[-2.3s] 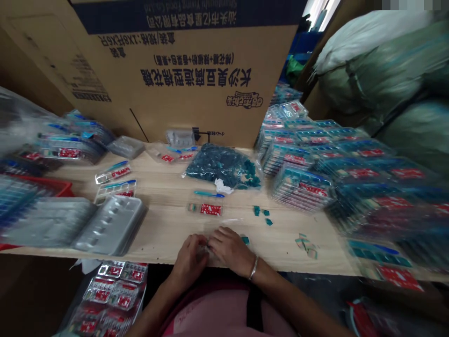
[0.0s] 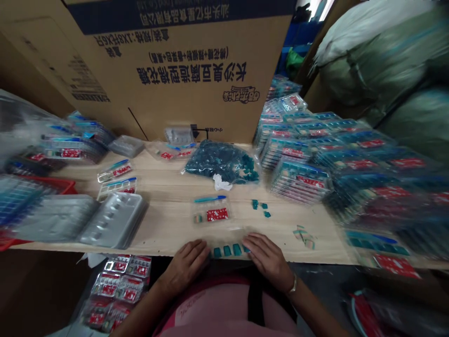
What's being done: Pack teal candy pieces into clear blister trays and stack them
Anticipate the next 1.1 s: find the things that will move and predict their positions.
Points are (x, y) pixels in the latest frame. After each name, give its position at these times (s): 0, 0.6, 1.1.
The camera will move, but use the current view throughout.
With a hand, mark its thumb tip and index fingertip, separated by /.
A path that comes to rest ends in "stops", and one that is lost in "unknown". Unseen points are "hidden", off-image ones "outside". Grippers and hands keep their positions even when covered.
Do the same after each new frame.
clear blister tray of teal candies: (227, 250) (210, 201) (208, 197)
left hand: (204, 263)/(213, 251) (193, 201)/(193, 196) (189, 199)/(192, 191)
right hand: (250, 253)/(239, 242) (226, 199)/(225, 191) (225, 196)/(223, 190)

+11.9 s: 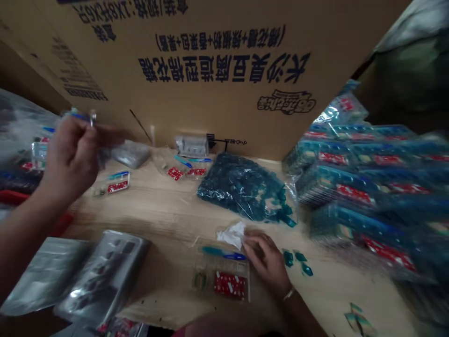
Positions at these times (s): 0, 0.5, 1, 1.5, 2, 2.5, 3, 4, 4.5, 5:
clear tray with red packet and blue utensil: (222, 273) (222, 273) (222, 273) (222, 273) (222, 273) (221, 280) (267, 293) (288, 310) stops
clear blister tray: (128, 165) (157, 286) (237, 291) (196, 245) (218, 238) (178, 273) (190, 273) (232, 322) (232, 322) (214, 301)
crumpled white tissue: (233, 235) (179, 184) (152, 194) stops
teal candy piece: hidden hidden hidden hidden hidden hidden hidden (245, 292) (229, 294) (215, 295)
right hand: (245, 247)/(243, 238) (197, 221)/(188, 205) (278, 294)/(264, 268) (323, 282)/(323, 257) (302, 283)/(294, 259) (217, 306)/(210, 285) (285, 335)/(273, 309) (254, 301)/(251, 299) (232, 303)/(233, 294) (215, 302)/(215, 300)

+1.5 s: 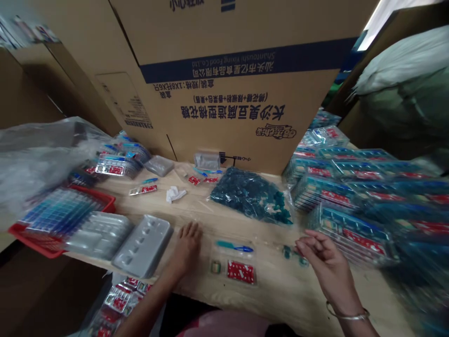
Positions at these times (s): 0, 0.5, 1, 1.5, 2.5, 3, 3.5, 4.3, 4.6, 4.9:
clear tray with red packet and blue utensil: (234, 262) (234, 262) (230, 261) (269, 276) (284, 284) stops
clear blister tray: (209, 236) (228, 228) (197, 250) (204, 256) (238, 286) (238, 286) (224, 276) (233, 266) (237, 271) (237, 271)
teal candy piece: hidden hidden hidden hidden (248, 261) (236, 258) (224, 271) (238, 268) stops
teal candy piece: hidden hidden hidden hidden hidden hidden hidden (288, 250) (265, 238) (266, 236)
left hand: (199, 244)/(207, 238) (215, 229)/(218, 228) (189, 237)/(187, 236) (191, 236)/(193, 237) (252, 267)/(249, 255) (236, 259)/(230, 258) (217, 271)/(216, 266) (240, 271)/(244, 262) (268, 244)/(265, 239) (263, 239)/(268, 233)
right hand: (301, 242)/(305, 233) (279, 227)/(274, 214) (227, 269)/(221, 255) (280, 297)/(271, 279) (255, 267)/(253, 266) (238, 261)/(239, 260) (225, 275)/(225, 274) (296, 252)/(289, 248) (270, 242)/(273, 241) (270, 237)/(271, 233)

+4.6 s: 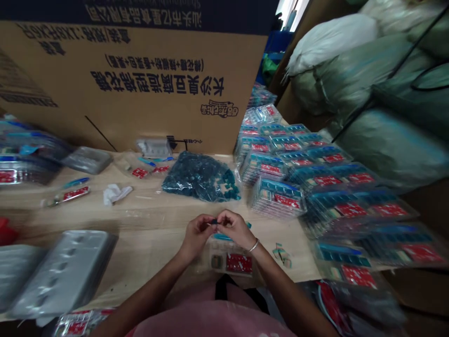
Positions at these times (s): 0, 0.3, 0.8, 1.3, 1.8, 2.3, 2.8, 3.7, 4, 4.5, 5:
clear blister tray: (193, 261) (193, 261) (193, 261) (175, 273) stops
teal candy piece: (214, 222) (215, 220) (200, 231) (185, 247) (171, 262) (173, 261) (172, 262) (170, 264) (168, 262) (171, 259) (172, 260)
left hand: (215, 227)/(214, 222) (213, 222)/(217, 216) (200, 233)/(200, 231) (165, 263)/(169, 261) (166, 263)/(170, 261) (166, 265)/(170, 262) (167, 266)/(171, 262) (164, 265)/(167, 266) (163, 266)/(165, 266) (166, 262)/(167, 262) (170, 266)/(173, 260)
right hand: (219, 225)/(221, 223) (219, 219)/(220, 215) (200, 233)/(201, 230) (181, 265)/(178, 266) (172, 266)/(172, 265) (174, 267)/(176, 265) (178, 262)/(174, 264) (178, 264)/(171, 265) (173, 267)/(171, 265) (176, 257)/(173, 261) (180, 263)/(174, 259)

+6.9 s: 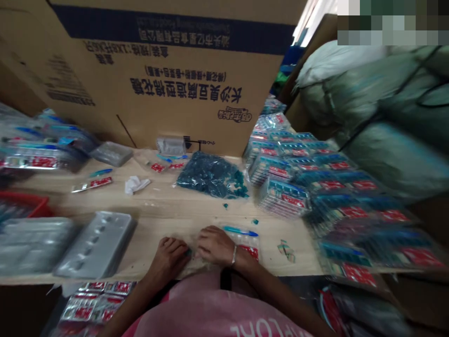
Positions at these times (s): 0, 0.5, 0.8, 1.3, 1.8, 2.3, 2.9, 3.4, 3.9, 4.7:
clear blister tray: (191, 254) (191, 249) (193, 245) (192, 245) (194, 246) (194, 248) (194, 249) (193, 249) (196, 254) (201, 248)
handful of teal candy pieces: hidden hidden hidden hidden (228, 177) (230, 174) (206, 210) (211, 208) stops
left hand: (188, 254)/(190, 251) (190, 252)/(191, 251) (191, 252)/(193, 251) (193, 250)/(193, 253) (193, 251)/(198, 249) (193, 250)/(196, 249) (187, 247)/(190, 236) (199, 213)/(203, 210) (192, 250)/(194, 247) (192, 252)/(195, 244)
right hand: (203, 245)/(204, 247) (253, 217)/(249, 217) (242, 216)/(239, 216) (218, 214)/(215, 215) (224, 182)/(223, 177) (228, 181)/(226, 178) (207, 204)/(204, 198) (221, 216)/(218, 218) (202, 248)/(201, 246) (208, 234)/(207, 236)

